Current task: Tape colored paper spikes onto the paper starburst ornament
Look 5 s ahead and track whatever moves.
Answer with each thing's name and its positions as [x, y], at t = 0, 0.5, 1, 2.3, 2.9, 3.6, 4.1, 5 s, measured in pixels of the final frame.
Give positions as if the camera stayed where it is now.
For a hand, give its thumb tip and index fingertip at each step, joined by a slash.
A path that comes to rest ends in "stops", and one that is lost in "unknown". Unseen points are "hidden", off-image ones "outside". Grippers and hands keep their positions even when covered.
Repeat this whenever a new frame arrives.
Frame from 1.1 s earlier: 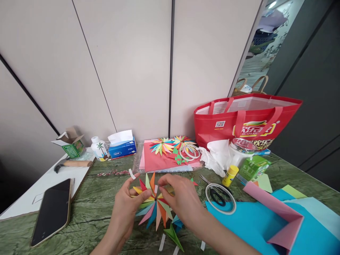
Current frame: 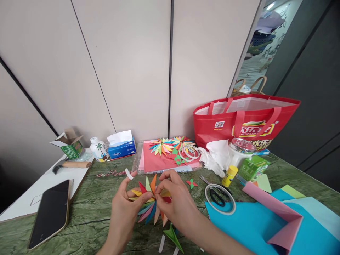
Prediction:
multicolored paper starburst ornament: [155, 198] [155, 199] [155, 200] [155, 198] [156, 200] [156, 201] [156, 202] [139, 224]
white strip of double-sided tape: [129, 174] [128, 173] [128, 173] [129, 173] [129, 173] [133, 173] [131, 173] [117, 201]
white tape backing scrap: hidden hidden hidden hidden [160, 193] [159, 193] [162, 189] [170, 214]
left hand: [152, 190]/[136, 173] [151, 190]/[136, 172] [154, 192]/[135, 172] [152, 190]/[136, 172] [152, 190]/[136, 173] [153, 190]/[140, 172] [152, 191]/[138, 171] [135, 213]/[129, 201]
right hand: [161, 196]/[157, 198] [161, 195]/[159, 198] [160, 197]/[158, 200] [162, 197]/[158, 199] [168, 185]/[166, 186] [163, 187]/[164, 193] [167, 185]/[167, 189] outside/[171, 243]

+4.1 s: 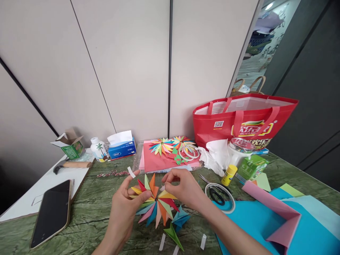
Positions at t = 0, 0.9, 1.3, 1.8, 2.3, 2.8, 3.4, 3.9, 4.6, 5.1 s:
multicolored paper starburst ornament: [156, 200] [140, 222] [139, 219] [140, 216] [142, 226] [145, 235] stops
peach paper spike: hidden [166, 216] [166, 216] [166, 216] [166, 216] [166, 211] [166, 211] [161, 202] [157, 209] [155, 211]
white strip of double-sided tape: [131, 172] [118, 200] [114, 202] [113, 201] [127, 196] [131, 199] stops
white tape backing scrap: [162, 188] [170, 211] stops
left hand: [152, 189]/[138, 171] [135, 212]/[130, 200] [134, 212]/[126, 200] [134, 209]/[125, 196] [139, 213]/[134, 199] [144, 220]/[140, 200] stops
right hand: [167, 184]/[167, 188] outside/[171, 240] [140, 246]/[155, 200] [140, 234]/[157, 196] [171, 198]/[165, 200] [167, 212]/[162, 213] [168, 222]/[170, 214] [161, 209]/[163, 208] [156, 214]/[160, 211] [154, 217]/[158, 214]

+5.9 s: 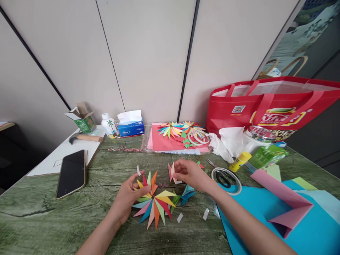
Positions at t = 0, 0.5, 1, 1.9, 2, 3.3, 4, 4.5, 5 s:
peach paper spike: [173, 172] [162, 179] [159, 182] stops
right hand: [173, 176]/[174, 174] [159, 185]/[164, 180] [157, 187]/[162, 184] [155, 188]/[161, 185] [155, 188]/[161, 187] [152, 194]/[158, 188] [156, 196]/[159, 182] stops

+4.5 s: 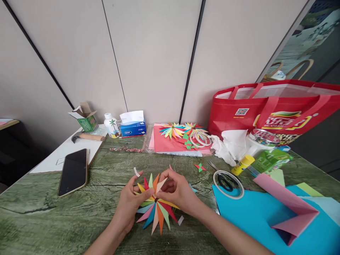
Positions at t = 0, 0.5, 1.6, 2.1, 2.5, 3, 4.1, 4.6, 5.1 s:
peach paper spike: [160, 185] [160, 185] [162, 186] [162, 184] [160, 189] [157, 187] [161, 202] [159, 196] [160, 194]
white strip of double-sided tape: [137, 172] [134, 173] [136, 173] [137, 171] [135, 170] [133, 169] [127, 188] [127, 184] [125, 185]
left hand: [155, 189]/[142, 173] [154, 188]/[141, 174] [156, 188]/[144, 175] [157, 189]/[144, 172] [158, 192]/[143, 170] [156, 189]/[141, 171] [149, 200]/[132, 184] [153, 194]/[134, 184] [154, 195]/[132, 185]
right hand: [157, 197]/[162, 185] [156, 196]/[162, 185] [155, 196]/[159, 193] [155, 197]/[163, 196] [154, 201]/[159, 202] [153, 198]/[158, 200] [161, 197]/[162, 205] [159, 198]/[158, 200] [161, 194]/[161, 201]

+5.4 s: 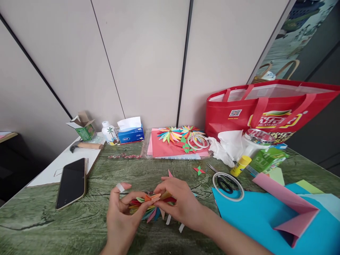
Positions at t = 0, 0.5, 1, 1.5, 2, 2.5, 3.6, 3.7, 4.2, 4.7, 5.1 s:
multicolored paper starburst ornament: [151, 206] [158, 211] [151, 200] [150, 198] [149, 197] [149, 198] [149, 199] [149, 199] [153, 201] [152, 205] [160, 233]
peach paper spike: [156, 197] [154, 191] [146, 182] [145, 182] [144, 181] [144, 182] [145, 182] [145, 182] [148, 184] [150, 187] [163, 208]
green paper spike: hidden hidden [179, 208] [178, 206] [177, 188] [174, 198] stops
white strip of double-sided tape: [121, 188] [133, 177] [131, 177] [127, 176] [125, 177] [126, 178] [126, 178] [126, 178] [129, 179] [132, 180] [147, 180]
left hand: [152, 200]/[129, 190] [157, 198]/[142, 178] [150, 190]/[139, 176] [147, 189]/[135, 175] [146, 188]/[133, 175] [147, 188]/[132, 176] [145, 188]/[134, 176] [145, 187]/[134, 176] [147, 187]/[138, 178] [152, 194]/[139, 180] [164, 219]/[154, 182]
right hand: [155, 204]/[156, 198] [157, 202]/[158, 188] [177, 193]/[173, 195] [183, 207]/[176, 206] [179, 189]/[170, 176] [180, 192]/[173, 186] [177, 192]/[173, 190] [176, 187]/[173, 188] [164, 209]/[164, 173] [163, 212]/[161, 177] [163, 187]/[163, 188]

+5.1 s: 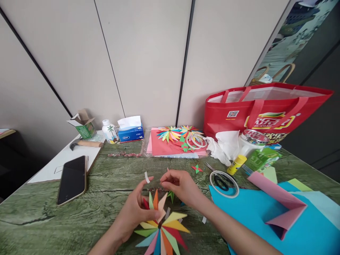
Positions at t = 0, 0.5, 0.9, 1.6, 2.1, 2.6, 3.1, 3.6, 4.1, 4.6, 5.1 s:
multicolored paper starburst ornament: [159, 226] [162, 243] [157, 208] [157, 207] [157, 208] [157, 208] stops
peach paper spike: [162, 203] [168, 217] [155, 188] stops
white strip of double-sided tape: [147, 177] [162, 180] [162, 189] [159, 192] [158, 194] [158, 194] [157, 197] [157, 197] [158, 199] [159, 196] [158, 201]
left hand: [163, 213]/[154, 179] [166, 228]/[160, 187] [158, 197]/[155, 193] [157, 197]/[154, 194] [158, 199]/[155, 194] [159, 201]/[155, 195] stops
right hand: [163, 184]/[162, 185] [165, 176]/[166, 179] [162, 189]/[164, 190] [161, 193]/[160, 193] [161, 194]/[160, 194] [160, 195]/[159, 195] [161, 196]/[159, 197] [158, 195]/[160, 195] [162, 191]/[161, 196] [170, 187]/[166, 188] [162, 197]/[160, 199]

